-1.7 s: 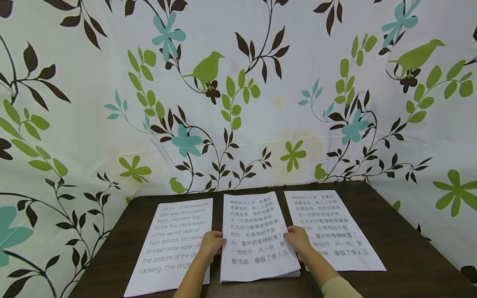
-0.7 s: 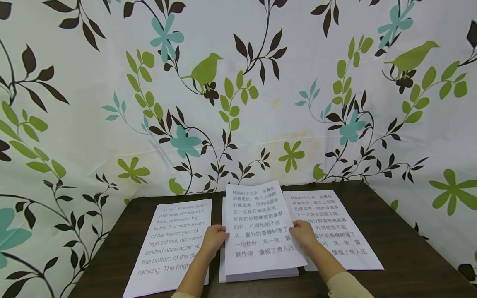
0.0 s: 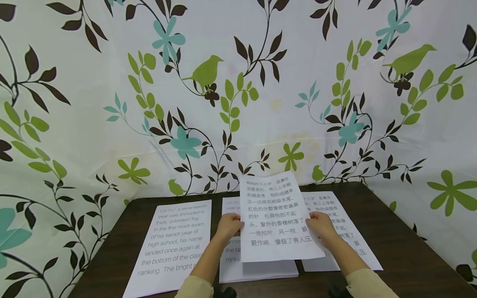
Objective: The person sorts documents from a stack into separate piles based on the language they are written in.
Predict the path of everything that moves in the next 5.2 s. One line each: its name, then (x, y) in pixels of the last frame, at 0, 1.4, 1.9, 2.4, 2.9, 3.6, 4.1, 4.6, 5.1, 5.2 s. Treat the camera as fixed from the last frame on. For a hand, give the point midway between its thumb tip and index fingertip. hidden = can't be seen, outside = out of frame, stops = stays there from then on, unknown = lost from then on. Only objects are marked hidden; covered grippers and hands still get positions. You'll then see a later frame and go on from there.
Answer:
white sheet with Chinese text: (275, 214) (321, 214) (332, 219) (334, 227) (328, 227) stops
left hand: (241, 224) (288, 225) (300, 231) (302, 236) (298, 238) (294, 237) (291, 235) (280, 229) (261, 224) (257, 223)

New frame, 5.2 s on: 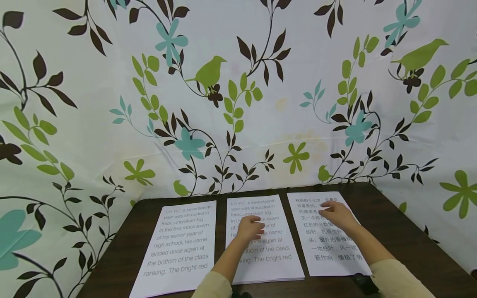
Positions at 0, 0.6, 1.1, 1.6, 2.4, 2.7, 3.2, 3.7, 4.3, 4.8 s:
white sheet with English text: (259, 235) (259, 235) (259, 235) (259, 235) (259, 235) (260, 235) (259, 235) (260, 237) (254, 233) (243, 226)
left hand: (262, 225) (240, 226) (224, 230) (221, 236) (222, 237) (222, 237) (222, 235) (228, 243) (220, 240) (208, 233)
right hand: (322, 211) (296, 217) (289, 225) (289, 231) (288, 233) (288, 234) (288, 229) (290, 237) (287, 234) (274, 226)

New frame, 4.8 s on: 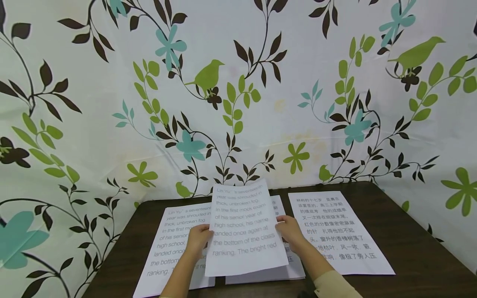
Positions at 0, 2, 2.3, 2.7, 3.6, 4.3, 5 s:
white sheet with English text: (243, 226) (182, 235) (182, 239) (182, 242) stops
right hand: (274, 226) (212, 238) (212, 243) (212, 247) (211, 249) (222, 244) (248, 232)

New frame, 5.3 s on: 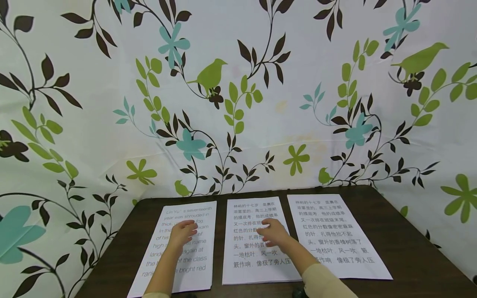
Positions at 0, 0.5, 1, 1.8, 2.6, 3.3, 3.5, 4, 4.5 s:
white sheet with Chinese text: (259, 236) (259, 236) (259, 236) (259, 236) (256, 236) (259, 237) (259, 236) (263, 232) (272, 225)
left hand: (191, 226) (208, 227) (217, 231) (222, 234) (221, 231) (226, 242) (226, 244) (229, 239) (237, 231)
right hand: (258, 231) (273, 230) (283, 233) (287, 238) (287, 232) (286, 240) (287, 241) (294, 236) (304, 226)

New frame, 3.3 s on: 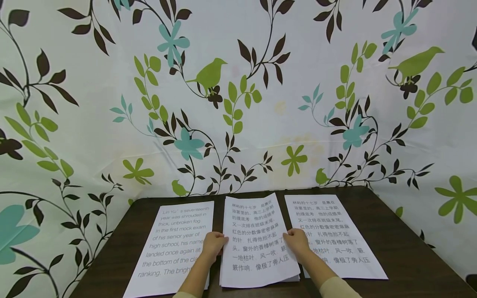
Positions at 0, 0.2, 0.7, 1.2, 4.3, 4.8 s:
white sheet with Chinese text: (256, 237) (256, 236) (260, 232) (270, 225) (332, 231) (332, 233)
left hand: (224, 243) (224, 244) (226, 240) (235, 231) (299, 231) (298, 238)
right hand: (284, 240) (285, 242) (292, 236) (302, 226) unknown

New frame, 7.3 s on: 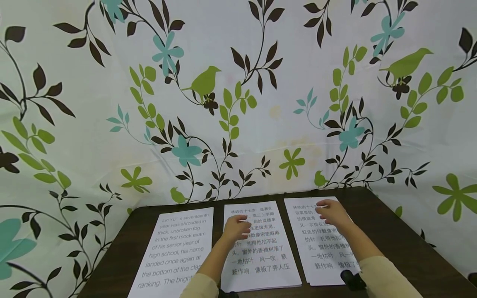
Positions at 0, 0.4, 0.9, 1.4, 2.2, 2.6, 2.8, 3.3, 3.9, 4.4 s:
white sheet with Chinese text: (257, 243) (257, 243) (257, 243) (257, 243) (257, 243) (255, 240) (256, 239) (256, 241) (258, 238) (265, 233)
left hand: (247, 224) (239, 224) (226, 229) (221, 237) (220, 241) (220, 238) (220, 237) (222, 246) (223, 247) (231, 240)
right hand: (317, 209) (301, 212) (291, 220) (287, 232) (284, 238) (285, 234) (286, 233) (285, 242) (287, 243) (297, 236)

